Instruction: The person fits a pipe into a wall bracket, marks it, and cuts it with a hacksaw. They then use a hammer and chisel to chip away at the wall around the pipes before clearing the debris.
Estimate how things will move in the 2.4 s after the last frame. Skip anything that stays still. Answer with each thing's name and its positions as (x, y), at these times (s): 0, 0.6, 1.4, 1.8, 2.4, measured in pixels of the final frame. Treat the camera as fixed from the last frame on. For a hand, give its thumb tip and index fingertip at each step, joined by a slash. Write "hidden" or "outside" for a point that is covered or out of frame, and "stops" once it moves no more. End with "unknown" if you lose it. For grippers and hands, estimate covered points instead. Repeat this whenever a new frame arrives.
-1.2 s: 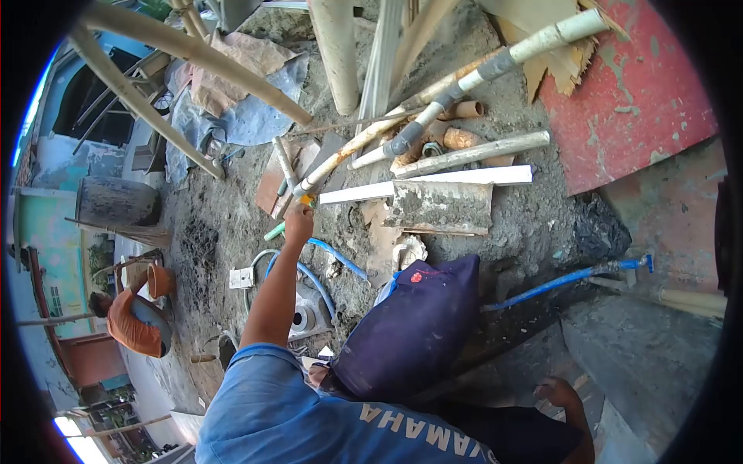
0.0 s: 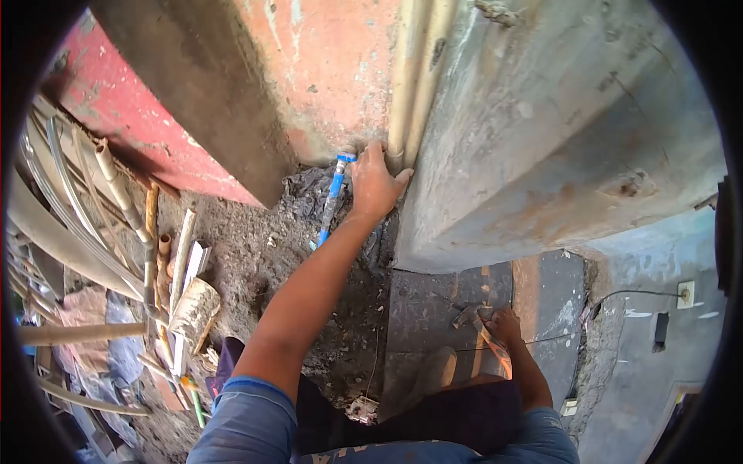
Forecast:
hacksaw blade with orange end: hidden (501, 332) (533, 342) (440, 330) (381, 234)
left hand: (402, 168)/(381, 147) (399, 165)/(397, 146) (400, 167)/(386, 145) (401, 162)/(408, 154) (396, 138)/(402, 129)
right hand: (487, 325)/(495, 320) (496, 325)/(496, 327) (531, 359)/(531, 356) (454, 359)/(454, 359) (375, 240)/(373, 232)

